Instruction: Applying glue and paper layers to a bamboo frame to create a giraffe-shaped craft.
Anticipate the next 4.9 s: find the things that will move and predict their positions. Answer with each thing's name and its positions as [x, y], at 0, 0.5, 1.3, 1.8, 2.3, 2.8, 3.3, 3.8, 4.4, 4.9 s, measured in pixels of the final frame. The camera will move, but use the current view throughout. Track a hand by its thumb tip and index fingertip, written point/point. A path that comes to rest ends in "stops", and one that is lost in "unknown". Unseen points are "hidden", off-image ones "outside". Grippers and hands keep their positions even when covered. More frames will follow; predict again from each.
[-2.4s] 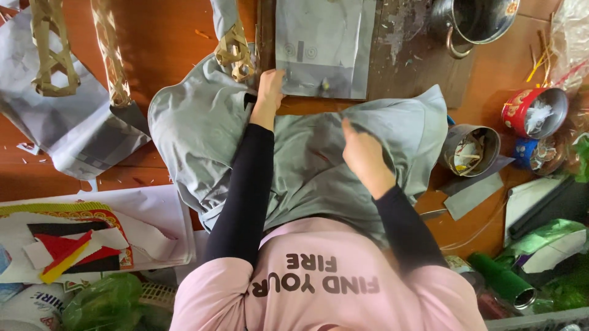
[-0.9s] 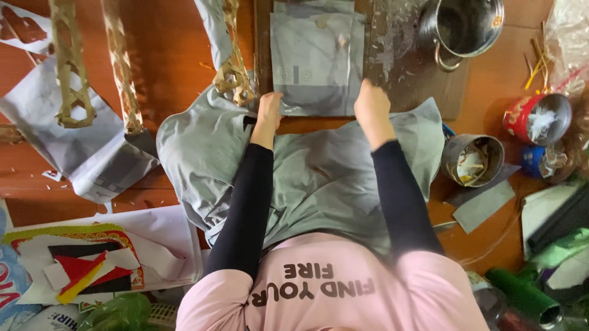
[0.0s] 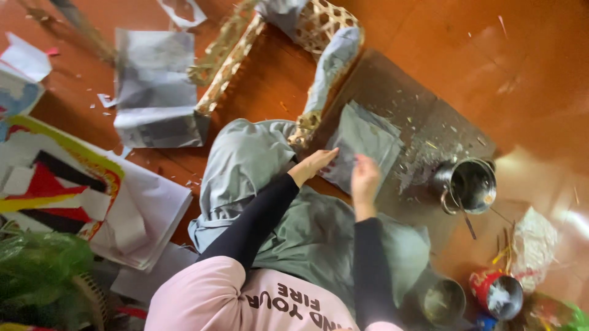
woven bamboo giraffe frame: [281, 41] [274, 37] [334, 74] [346, 102] [345, 77] [363, 74] [381, 74] [384, 76] [377, 91] [377, 91]
grey printed paper sheet: [364, 147] [406, 183] [389, 214] [420, 189] [437, 224] [424, 190] [349, 120] [351, 119] [339, 130] [342, 130]
left hand: [337, 150]/[338, 159] [195, 76]/[182, 61] [354, 129]/[356, 132] [351, 178]/[366, 173] [303, 93]/[308, 91] [357, 119]/[353, 118] [330, 102]/[318, 81] [348, 80]/[349, 64] [345, 81]/[347, 62] [341, 74]/[333, 51]
right hand: [359, 163]/[358, 155] [441, 212]/[442, 207] [432, 245]/[424, 233] [478, 213]/[469, 197] [486, 265]/[477, 242] [416, 134]/[410, 130] [335, 72]/[349, 76] [346, 56]/[357, 58] [329, 107]/[352, 78] [335, 110]/[339, 96]

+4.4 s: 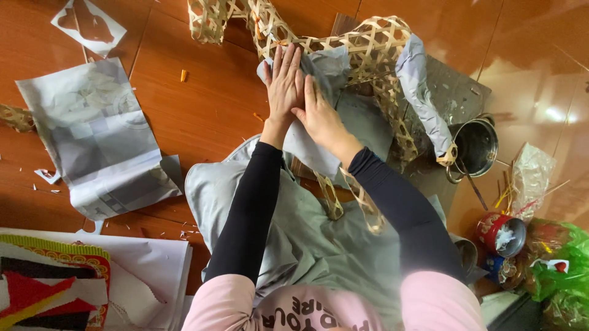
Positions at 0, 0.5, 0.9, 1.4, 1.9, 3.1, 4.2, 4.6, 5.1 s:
woven bamboo giraffe frame: [336, 69] [337, 70] [334, 68] [335, 70] [335, 72] [358, 49] [258, 10] [250, 15] outside
grey printed paper sheet: [308, 129] [311, 129] [308, 116] [300, 115] [304, 120] [317, 44] hidden hidden hidden
stack of grey paper sheets: [366, 124] [366, 124] [366, 124] [366, 124] [366, 124] [366, 124] [366, 124] [358, 131] [340, 116]
left hand: [301, 71]/[297, 48] [295, 67]/[279, 42] [304, 81]/[280, 63] [304, 78]/[274, 59] [301, 85]/[273, 66] [275, 66]/[275, 69] [358, 89]/[346, 62] [314, 59]/[328, 62] [313, 134]/[303, 112]
right hand: [291, 108]/[309, 70] [299, 108]/[299, 91] [305, 103]/[298, 92] [352, 119]/[339, 123] [350, 107]/[319, 101] [332, 76]/[338, 59] [359, 58]/[386, 40] [332, 150]/[345, 131] [332, 134]/[335, 125]

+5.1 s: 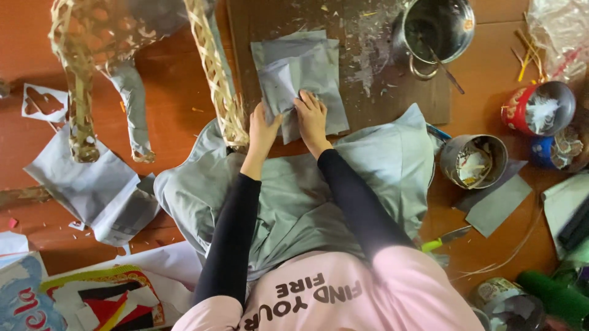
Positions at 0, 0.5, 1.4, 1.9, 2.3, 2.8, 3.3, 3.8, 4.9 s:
thin glue brush: [443, 67] [443, 67] [443, 67] [463, 45] [421, 62] [383, 55] [280, 103] [252, 162] [300, 113]
grey paper sheet with circle print: hidden hidden [314, 85] [290, 90] [289, 86] [289, 93] [288, 98] [290, 90] [279, 87]
stack of grey paper sheets: [299, 85] [298, 86] [313, 93] [297, 85] stops
left hand: [280, 116]/[261, 100] [286, 127]/[278, 122] [298, 127]/[295, 114] [278, 122]/[276, 110] [280, 117]/[273, 104] [278, 126]/[264, 115] [268, 130]/[265, 120] [281, 137]/[273, 124] [274, 126]/[270, 120]
right hand: [298, 107]/[295, 97] [296, 110]/[298, 87] [358, 86]/[351, 80] [449, 55]/[448, 57] [406, 87]/[411, 78] [402, 79]/[394, 72] [313, 110]/[309, 100] [294, 163]/[284, 151] [312, 134]/[308, 127]

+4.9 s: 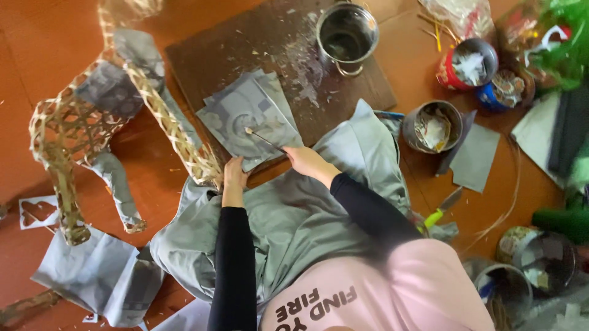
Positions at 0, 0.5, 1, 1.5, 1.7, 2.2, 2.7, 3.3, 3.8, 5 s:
woven bamboo giraffe frame: [101, 106] [101, 106] [101, 106] [101, 106] [101, 106] [101, 106] [101, 106] [101, 106] [101, 106] [101, 120]
thin glue brush: [265, 140] [260, 141] [345, 36] [327, 67] [332, 61] [272, 115] [261, 105] [265, 105] [266, 168] [359, 70]
grey paper sheet with circle print: [247, 124] [245, 119] [244, 121] [246, 120] [246, 120] [251, 123] [255, 127] [250, 135] [246, 131] [198, 142]
left hand: [253, 160]/[248, 155] [239, 151]/[242, 148] [239, 154]/[242, 149] [241, 153]/[242, 150] [241, 153]/[243, 151] [244, 154]/[243, 151] [245, 155]/[247, 151] [244, 181]/[243, 180] [246, 175]/[245, 180] [160, 153]/[176, 144]
right hand: [286, 155]/[281, 150] [284, 164]/[278, 145] [351, 60]/[357, 55] [330, 96]/[329, 94] [340, 84]/[334, 88] [294, 138]/[284, 132] [275, 128]/[269, 118] [285, 112]/[281, 107] [286, 162]/[283, 160] [236, 135]/[218, 134]

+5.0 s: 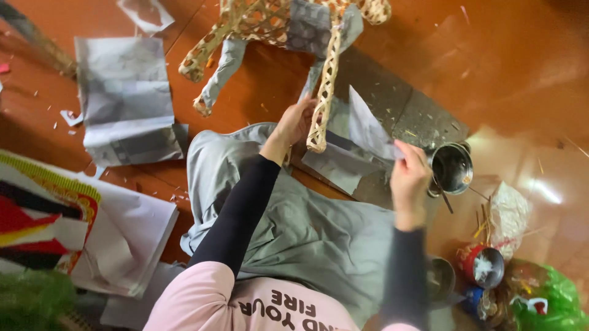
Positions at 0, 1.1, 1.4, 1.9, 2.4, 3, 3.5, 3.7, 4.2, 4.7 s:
woven bamboo giraffe frame: [290, 32] [337, 20] [337, 20] [337, 20] [330, 14] [326, 19] [312, 25] [316, 18] [320, 21] [314, 27]
grey paper sheet with circle print: [371, 129] [342, 105] [343, 82] [336, 66] [336, 70] [331, 72] [322, 96] [328, 89] [354, 79] [349, 60]
left hand: [307, 96]/[319, 103] [296, 59]/[325, 74] [326, 55]/[327, 54] [304, 45]/[304, 44] [294, 60]/[292, 62] [289, 68]/[291, 71] [363, 48]/[357, 32] [357, 58]/[351, 25] [357, 54]/[361, 22] [328, 73]/[332, 74]
right hand: [400, 153]/[396, 141] [387, 60]/[386, 77] [388, 44]/[388, 56] [378, 19]/[383, 32] [378, 9]/[386, 18] [346, 45]/[368, 26] [336, 48]/[362, 44] [340, 60]/[353, 44] [357, 103]/[333, 81] [340, 55]/[355, 39]

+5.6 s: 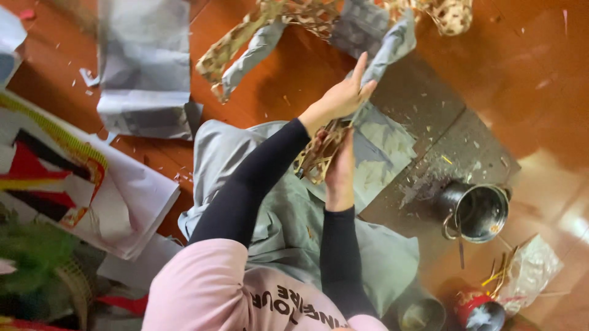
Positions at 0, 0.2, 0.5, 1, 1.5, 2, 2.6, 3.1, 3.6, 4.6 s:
woven bamboo giraffe frame: [341, 32] [333, 31] [334, 44] [352, 76] [381, 40] [422, 19] stops
grey printed paper sheet: hidden [329, 96] [343, 94] [372, 87] [399, 79] [426, 73] stops
grey paper sheet with circle print: [379, 69] [357, 72] [370, 66] [406, 66] [445, 67] [487, 68] [487, 68] [487, 68] [487, 68] hidden
grey paper sheet with leaf print: [373, 161] [373, 161] [373, 161] [373, 161] [373, 161] [373, 161] [364, 160] [366, 166] [375, 185] [380, 182]
left hand: [372, 83]/[363, 52] [256, 63]/[254, 52] [226, 42]/[241, 50] [286, 21]/[285, 30] [305, 112]/[308, 108] [316, 126]/[311, 119] [329, 152]/[326, 148] [334, 144]/[326, 144] [330, 155]/[332, 148] [344, 139]/[348, 147]
right hand: [354, 129]/[330, 124] [346, 156]/[337, 141] [351, 156]/[357, 136] [388, 102]/[369, 85] [462, 51]/[429, 51] [372, 190]/[374, 185] [365, 180]/[390, 180] [381, 182]/[382, 178] [390, 201]/[392, 200] [398, 197]/[396, 191]

